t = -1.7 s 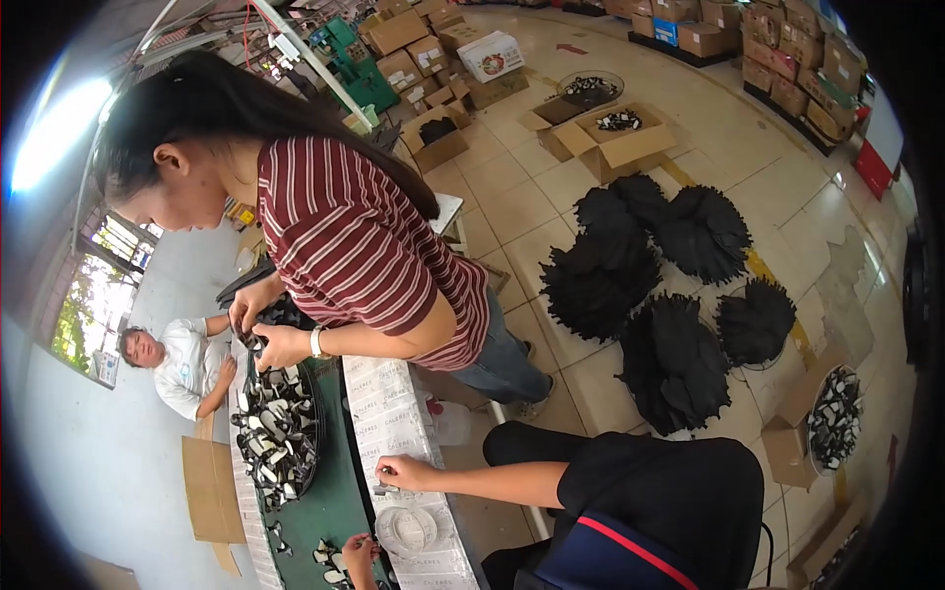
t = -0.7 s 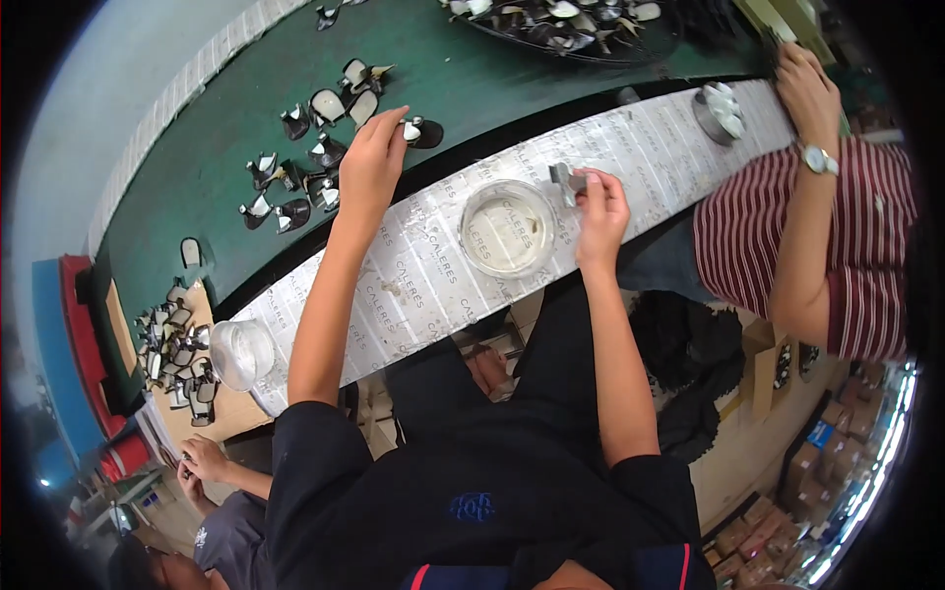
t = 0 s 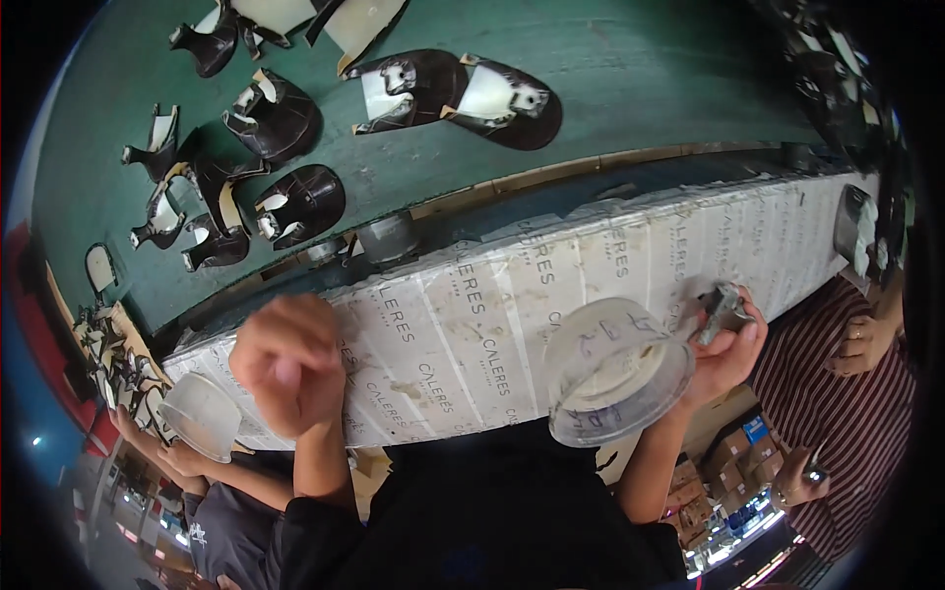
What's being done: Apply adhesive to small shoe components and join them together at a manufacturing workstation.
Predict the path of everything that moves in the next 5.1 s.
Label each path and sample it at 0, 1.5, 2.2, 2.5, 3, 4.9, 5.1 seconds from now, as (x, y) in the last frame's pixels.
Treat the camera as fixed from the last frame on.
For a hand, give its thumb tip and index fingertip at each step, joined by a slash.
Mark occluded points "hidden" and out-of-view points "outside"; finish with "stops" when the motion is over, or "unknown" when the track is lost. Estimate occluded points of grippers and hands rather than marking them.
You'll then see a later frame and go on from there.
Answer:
metal clip with white applicator pad: (722, 311) (701, 270) (699, 259) (698, 265) (704, 253) stops
left hand: (281, 369)/(318, 361) (328, 171)/(324, 202) (575, 67)/(539, 76) (636, 94)/(602, 101) (364, 116)/(375, 129) (356, 176)/(359, 190) (361, 179)/(372, 192)
right hand: (752, 328)/(742, 303) (728, 269)/(715, 255) (727, 260)/(718, 240) (729, 264)/(718, 247) (728, 255)/(717, 231) (737, 261)/(726, 242) (738, 264)/(729, 245)

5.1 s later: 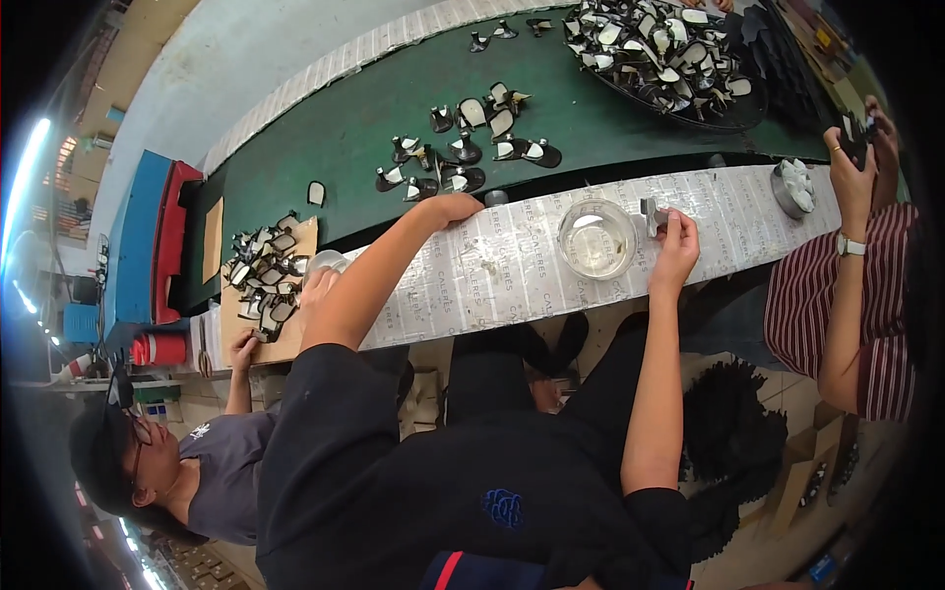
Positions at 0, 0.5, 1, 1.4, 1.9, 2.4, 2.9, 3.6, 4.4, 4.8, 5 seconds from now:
metal clip with white applicator pad: (653, 217) (654, 219) (653, 220) (654, 220) (656, 217) (658, 213) (655, 258) (602, 278) (541, 365) (535, 374) (531, 381)
black shoe heel with white inner face: (509, 149) (509, 149) (509, 149) (509, 149) (425, 194) (480, 248) (504, 252) (485, 271) (526, 322) (528, 331) (527, 334)
left hand: (486, 211)/(489, 222) (484, 209)/(484, 215) (476, 211)/(476, 211) (453, 194)/(455, 190) (421, 186)/(430, 186) (471, 273)/(466, 266) (498, 267)/(502, 247) (482, 290)/(481, 283) (502, 339)/(510, 329) (503, 351)/(507, 339) (502, 354)/(506, 340)
right hand: (675, 216)/(668, 212) (677, 218)/(670, 215) (676, 218)/(669, 214) (674, 218)/(667, 213) (676, 216)/(670, 213) (680, 212)/(674, 209) (688, 263)/(685, 248) (615, 290)/(620, 275) (547, 389)/(554, 379) (539, 396)/(544, 387) (542, 402)/(548, 393)

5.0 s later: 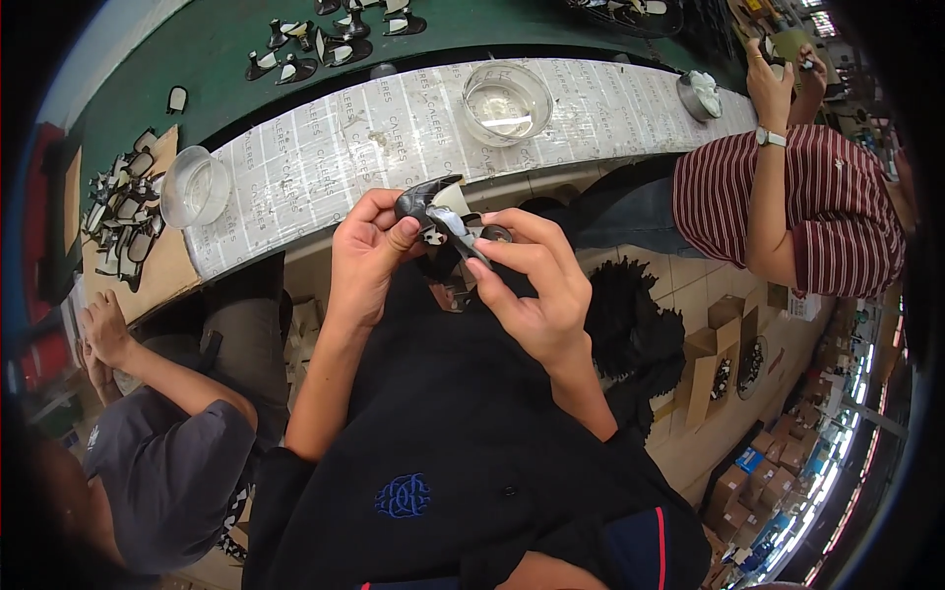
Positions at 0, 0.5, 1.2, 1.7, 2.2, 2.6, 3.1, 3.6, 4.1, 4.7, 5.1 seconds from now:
metal clip with white applicator pad: (462, 233) (497, 222) (529, 207) (539, 226) (502, 220) (537, 211) (501, 224) (514, 215) (509, 218) (564, 207) (605, 195)
black shoe heel with white inner face: (428, 206) (442, 209) (454, 212) (451, 215) (452, 222) (455, 216) (447, 214) (454, 206) (457, 208) (459, 205) (393, 259)
left hand: (413, 214)/(412, 201) (431, 222)/(426, 209) (444, 224)/(440, 210) (422, 215)/(435, 214) (448, 226)/(440, 216) (439, 220)/(440, 217) (427, 211)/(434, 217) (434, 200)/(441, 210) (436, 199)/(445, 211) (431, 202)/(450, 202) (386, 255)/(431, 228)
right hand: (477, 263)/(489, 242) (515, 247)/(528, 229) (531, 233)/(547, 214) (558, 243)/(575, 209) (510, 247)/(520, 215) (539, 236)/(556, 207) (505, 251)/(518, 218) (519, 237)/(531, 210) (512, 244)/(527, 215) (569, 223)/(589, 198) (630, 208)/(639, 186)

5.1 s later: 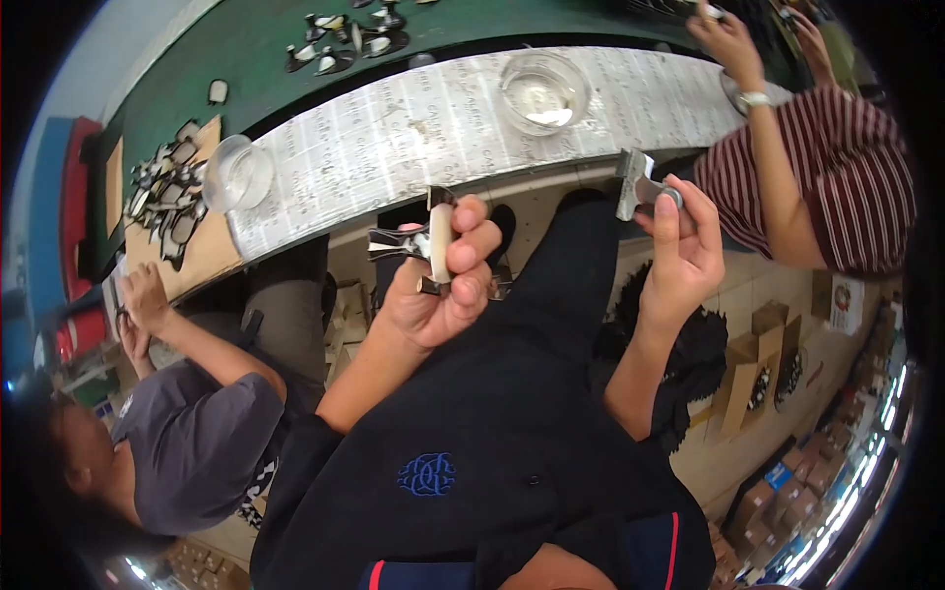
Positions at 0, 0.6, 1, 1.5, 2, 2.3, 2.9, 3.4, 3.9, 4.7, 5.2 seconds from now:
metal clip with white applicator pad: (641, 186) (599, 202) (449, 267) (518, 202) (522, 203) (527, 214) (642, 85) (617, 66) (623, 74) stops
black shoe heel with white inner face: (425, 242) (422, 200) (451, 207) (484, 183) (500, 189) (505, 178) (454, 232) (536, 115) hidden hidden hidden
black shoe heel with white inner face: hidden hidden hidden hidden hidden hidden hidden hidden hidden outside (417, 140)
left hand: (413, 236)/(460, 211) (411, 208)/(434, 191) (419, 217)/(442, 196) (469, 194)/(477, 176) (477, 195)/(492, 182) (477, 183)/(492, 169) (425, 230)/(482, 187) (521, 111)/(518, 93) outside outside (413, 161)/(413, 148)
right hand: (666, 200)/(675, 177) (755, 223)/(765, 192) (667, 213)/(674, 147) (521, 244)/(530, 210) (521, 244)/(526, 216) (544, 240)/(557, 210) (663, 91)/(657, 82) (638, 78)/(632, 70) (644, 87)/(637, 77) stops

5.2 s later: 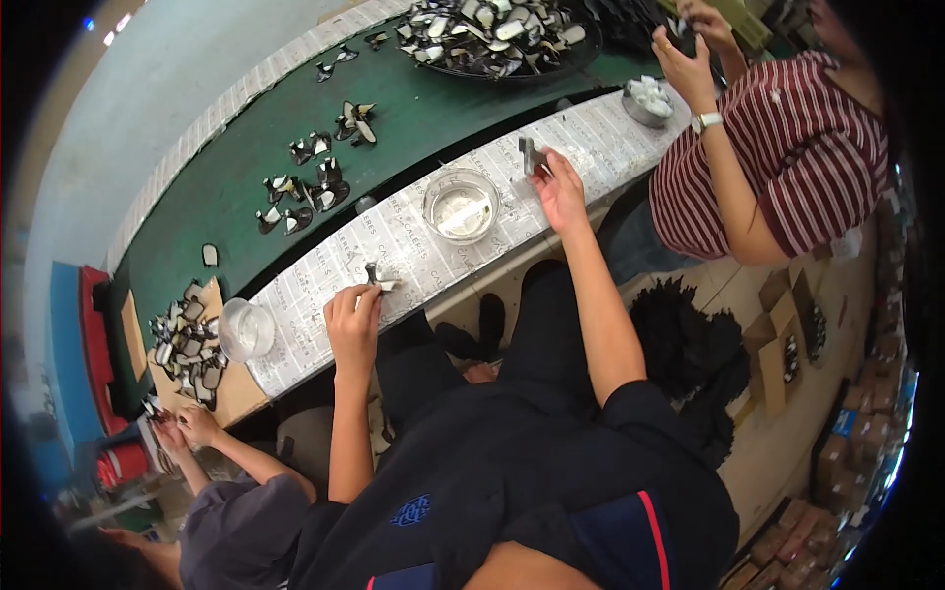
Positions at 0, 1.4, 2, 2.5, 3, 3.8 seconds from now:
metal clip with white applicator pad: (532, 156) (466, 210) (466, 210) (504, 184) (525, 191) (527, 200)
black shoe heel with white inner face: (376, 280) (393, 275) (392, 275) (390, 278) (392, 275) (392, 298)
left hand: (379, 298)/(375, 288) (393, 287)/(385, 273) (393, 285)/(383, 272) (393, 285)/(384, 272) (391, 283)/(382, 266) (380, 313)/(379, 288)
right hand: (554, 158)/(547, 150) (473, 211)/(472, 201) (474, 209)/(471, 200) (516, 175)/(514, 167) (536, 186)/(536, 179) (543, 198)/(543, 187)

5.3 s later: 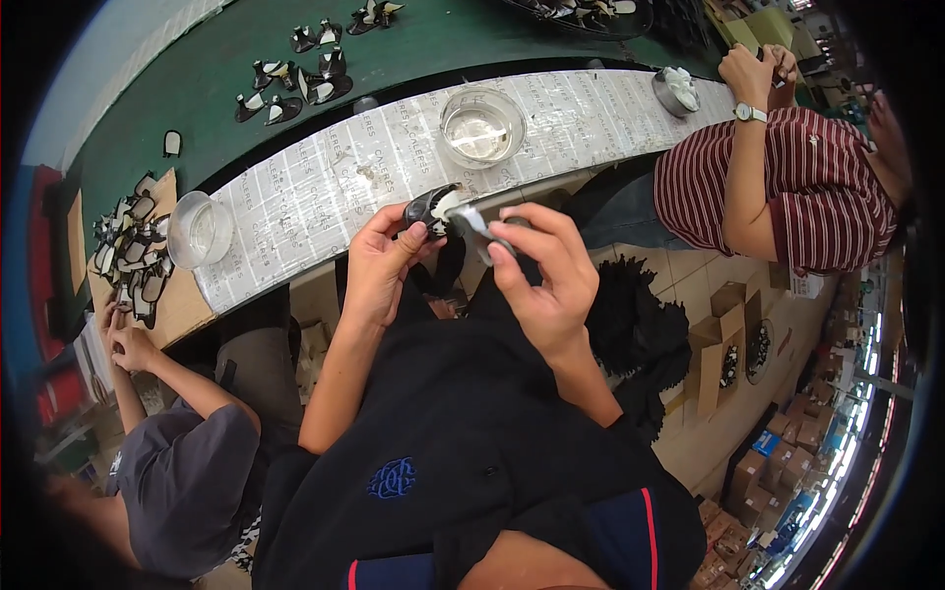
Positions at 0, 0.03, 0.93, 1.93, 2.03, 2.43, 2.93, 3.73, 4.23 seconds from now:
metal clip with white applicator pad: (478, 232) (478, 224) (504, 197) (499, 206) (507, 203) (472, 216) (475, 218) (541, 111) (544, 113)
right hand: (492, 243)/(499, 223) (495, 238)/(501, 218) (512, 218)/(521, 197) (502, 234)/(512, 210) (512, 228)/(522, 205) (480, 248)/(491, 223) (483, 249)/(493, 225) (555, 112)/(554, 110) (557, 113)/(557, 111)

